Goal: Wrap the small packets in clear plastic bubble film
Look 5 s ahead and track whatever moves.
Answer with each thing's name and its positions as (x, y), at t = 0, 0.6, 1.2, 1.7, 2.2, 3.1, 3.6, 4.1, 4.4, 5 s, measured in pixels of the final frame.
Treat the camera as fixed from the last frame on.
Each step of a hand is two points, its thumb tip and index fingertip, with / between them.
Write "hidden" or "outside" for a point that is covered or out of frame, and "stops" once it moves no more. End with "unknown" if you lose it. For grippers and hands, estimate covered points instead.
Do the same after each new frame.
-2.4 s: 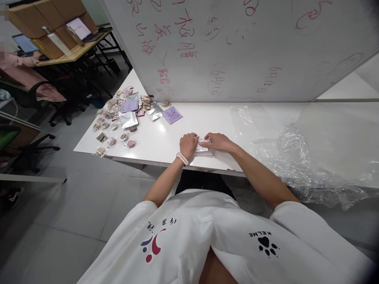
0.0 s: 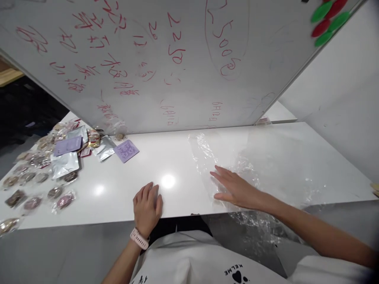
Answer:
small clear bubble film sheet: (207, 166) (186, 173) (176, 189) stops
red and white small packet: hidden hidden hidden hidden hidden hidden hidden (100, 161) (103, 159) (91, 165)
silver foil pouch: (105, 149) (105, 149) (105, 149) (105, 149) (112, 149) (123, 156) stops
purple patterned square packet: (126, 151) (126, 151) (126, 151) (126, 151) (129, 148) (148, 151) stops
left hand: (158, 196)/(159, 186) (180, 187)/(176, 169) (138, 190)/(135, 179) unknown
right hand: (216, 191)/(210, 171) (206, 188)/(203, 174) (166, 216)/(166, 192) (172, 220)/(167, 198) (171, 217)/(166, 197) (172, 216)/(165, 197) unknown

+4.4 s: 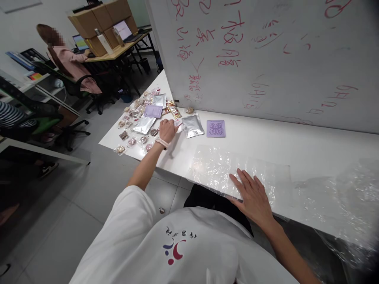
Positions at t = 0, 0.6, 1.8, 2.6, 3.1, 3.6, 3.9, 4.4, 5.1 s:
red and white small packet: (176, 124) (168, 125) (235, 177) (234, 177) (233, 177) (234, 177) (235, 179) (234, 179) (232, 182)
left hand: (177, 127)/(175, 126) (169, 130)/(167, 125) (230, 197)/(235, 182) (229, 182)/(228, 184) (227, 181)/(227, 183) (226, 173)/(226, 176) (230, 175)/(228, 179) (230, 175)/(230, 177) (212, 181)/(213, 176)
right hand: (230, 192)/(231, 174) (227, 193)/(230, 172) (232, 199)/(235, 177) (240, 183)/(231, 171) (237, 181)/(227, 170) (251, 194)/(247, 186) (260, 186)/(259, 185) (236, 189)/(233, 175) (234, 186)/(233, 179)

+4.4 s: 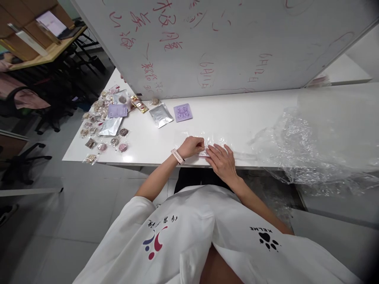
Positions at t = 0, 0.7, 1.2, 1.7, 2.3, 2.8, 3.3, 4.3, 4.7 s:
small clear bubble film sheet: (212, 146) (211, 144) (210, 144) (213, 141) (211, 141) (220, 140) (221, 142) (221, 139) (202, 138)
red and white small packet: (205, 151) (203, 153) (201, 144) (200, 143) (199, 142) (207, 142) hidden hidden (203, 142)
left hand: (202, 149)/(201, 151) (187, 158)/(187, 154) (200, 145)/(194, 146) (189, 138)/(177, 143) (188, 140)/(190, 140) (209, 142)/(204, 131) (207, 143)/(207, 132) (207, 146)/(211, 139) (208, 145)/(208, 146)
right hand: (208, 159)/(203, 148) (206, 157)/(205, 152) (204, 138)/(208, 142) (204, 142)/(200, 136) (203, 147)/(200, 134) (207, 145)/(201, 135) (236, 142)/(236, 134) (218, 151)/(219, 143) (210, 145)/(205, 137)

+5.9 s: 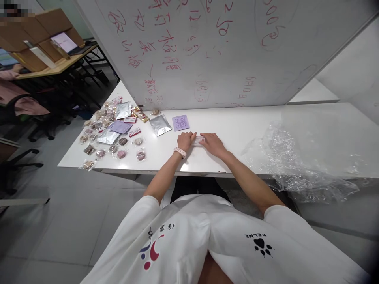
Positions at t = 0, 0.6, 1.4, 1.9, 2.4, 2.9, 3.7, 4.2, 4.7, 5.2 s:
small clear bubble film sheet: (198, 140) (198, 146) (356, 98) (324, 99) (298, 100) stops
red and white small packet: (198, 140) (198, 146) (358, 97) (325, 99) (298, 100) stops
large clear bubble film sheet: (284, 158) (284, 158) (284, 158) (284, 158) (284, 158) (263, 160) (221, 149) (218, 152) (204, 161) (218, 157)
left hand: (195, 134)/(193, 141) (197, 138)/(196, 142) (192, 156)/(192, 152) (192, 156)/(193, 150) (192, 156)/(193, 150) (202, 154)/(200, 148) (158, 141)/(160, 137) (173, 144)/(173, 144) (148, 134)/(145, 122) (179, 149)/(175, 141)
right hand: (202, 140)/(201, 135) (197, 149)/(199, 147) (347, 96)/(348, 93) unknown

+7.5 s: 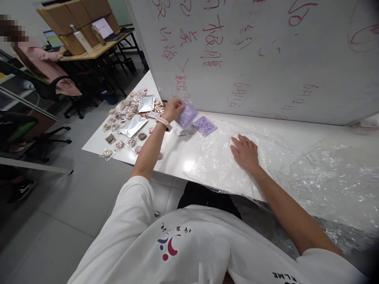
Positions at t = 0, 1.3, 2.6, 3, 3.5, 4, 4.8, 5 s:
plain purple packet: (186, 115) (202, 136) (242, 175) (245, 175) stops
large clear bubble film sheet: (225, 158) (225, 158) (225, 158) (225, 158) (240, 155) stops
left hand: (184, 106)/(182, 107) (201, 129)/(198, 128) (231, 187)/(234, 188) (234, 184)/(235, 186) (233, 177)/(239, 176) (233, 178)/(239, 176) (240, 184)/(247, 175) (237, 178)/(244, 170)
right hand: (233, 146)/(232, 139) (233, 145)/(232, 138) (244, 172)/(239, 165) (252, 171)/(247, 163) (253, 180)/(246, 169) (257, 182)/(253, 184) (251, 176)/(256, 182) (252, 173)/(255, 181)

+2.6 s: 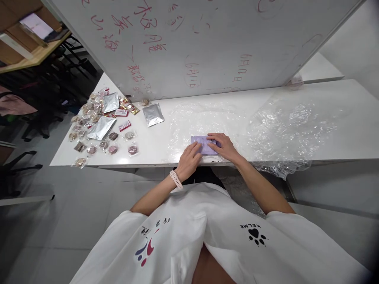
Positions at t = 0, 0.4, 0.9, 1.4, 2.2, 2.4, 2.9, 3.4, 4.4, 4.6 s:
plain purple packet: (204, 145) (206, 145) (208, 144) (209, 145) (208, 144) (209, 144) (213, 142) (201, 144) (204, 147) (203, 147)
large clear bubble film sheet: (204, 130) (204, 130) (203, 130) (203, 130) (202, 129) (202, 130) (203, 131) (204, 137) (201, 139) (198, 139)
left hand: (201, 159)/(204, 159) (203, 156)/(204, 157) (201, 150)/(207, 148) (202, 151)/(206, 148) (208, 155)/(212, 146) (206, 150)/(211, 142) (206, 143)/(208, 143) (202, 146)/(194, 148) (193, 148)/(196, 143) (169, 142)/(172, 139)
right hand: (208, 143)/(205, 139) (214, 140)/(210, 136) (215, 147)/(211, 141) (219, 148)/(218, 151) (215, 145)/(220, 149) (215, 142)/(219, 148) (215, 138)/(218, 143) (224, 146)/(223, 132) (208, 141)/(208, 138) (207, 140)/(207, 137)

